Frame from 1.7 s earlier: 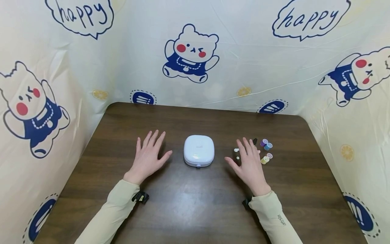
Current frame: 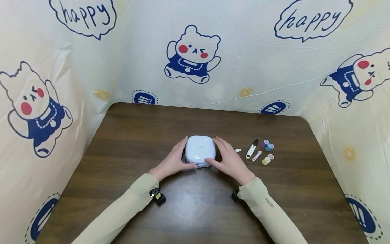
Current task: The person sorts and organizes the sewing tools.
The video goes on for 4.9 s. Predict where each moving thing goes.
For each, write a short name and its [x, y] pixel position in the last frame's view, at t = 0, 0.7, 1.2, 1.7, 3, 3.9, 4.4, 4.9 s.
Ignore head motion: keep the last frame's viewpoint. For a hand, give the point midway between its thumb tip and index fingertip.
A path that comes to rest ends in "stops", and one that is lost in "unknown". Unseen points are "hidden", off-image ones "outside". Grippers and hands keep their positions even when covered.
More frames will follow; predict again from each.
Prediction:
right hand: [204, 150] [199, 151] [199, 150] [199, 149] [202, 146] [209, 129] [210, 121] [211, 119]

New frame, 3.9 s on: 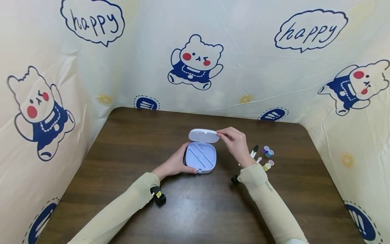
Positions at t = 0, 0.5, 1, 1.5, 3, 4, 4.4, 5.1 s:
right hand: [211, 134] [212, 126] [213, 124] [213, 124] [204, 157] [200, 161] stops

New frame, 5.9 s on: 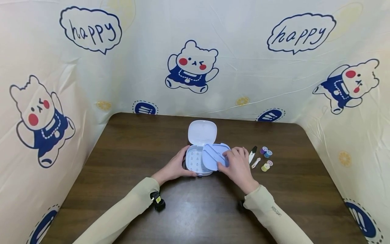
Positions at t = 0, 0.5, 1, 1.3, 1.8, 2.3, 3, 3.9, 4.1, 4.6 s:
lavender insert tray: [216, 157] [229, 152] [228, 145] [228, 140] stops
right hand: [215, 160] [227, 156] [227, 147] [226, 142] [224, 141] [225, 141] [224, 141] [229, 143] [232, 145] [241, 152]

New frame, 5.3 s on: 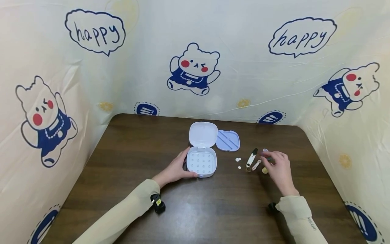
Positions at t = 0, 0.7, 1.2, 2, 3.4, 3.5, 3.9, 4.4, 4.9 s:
orange thread spool: [270, 165] [270, 165] [270, 165] [269, 166] [273, 163] [272, 163] [267, 162] [259, 160] [249, 159]
right hand: [257, 157] [271, 160] [269, 166] [265, 167] [268, 164] [268, 163] [264, 162] [255, 161] [245, 159]

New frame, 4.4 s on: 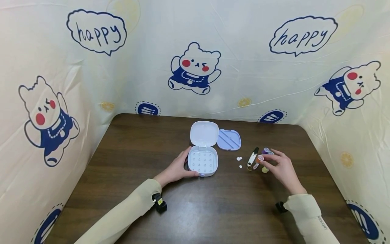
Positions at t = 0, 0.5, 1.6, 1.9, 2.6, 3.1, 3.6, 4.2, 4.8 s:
orange thread spool: [260, 159] [250, 158] [233, 156] [228, 156] [216, 154] [211, 154] [205, 153] [200, 153] [195, 152]
right hand: [256, 160] [246, 158] [228, 156] [223, 156] [211, 155] [205, 154] [199, 153] [194, 154] [190, 153]

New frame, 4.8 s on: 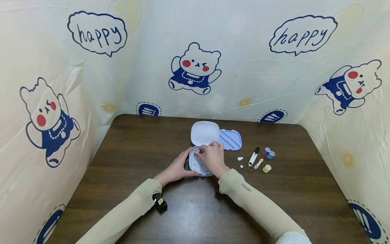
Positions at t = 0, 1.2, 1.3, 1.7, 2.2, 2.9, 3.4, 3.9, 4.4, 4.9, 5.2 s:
right hand: [191, 153] [190, 153] [190, 153] [194, 153] [202, 153] [218, 154] [235, 156] [246, 158] [258, 161] [264, 164] [265, 166]

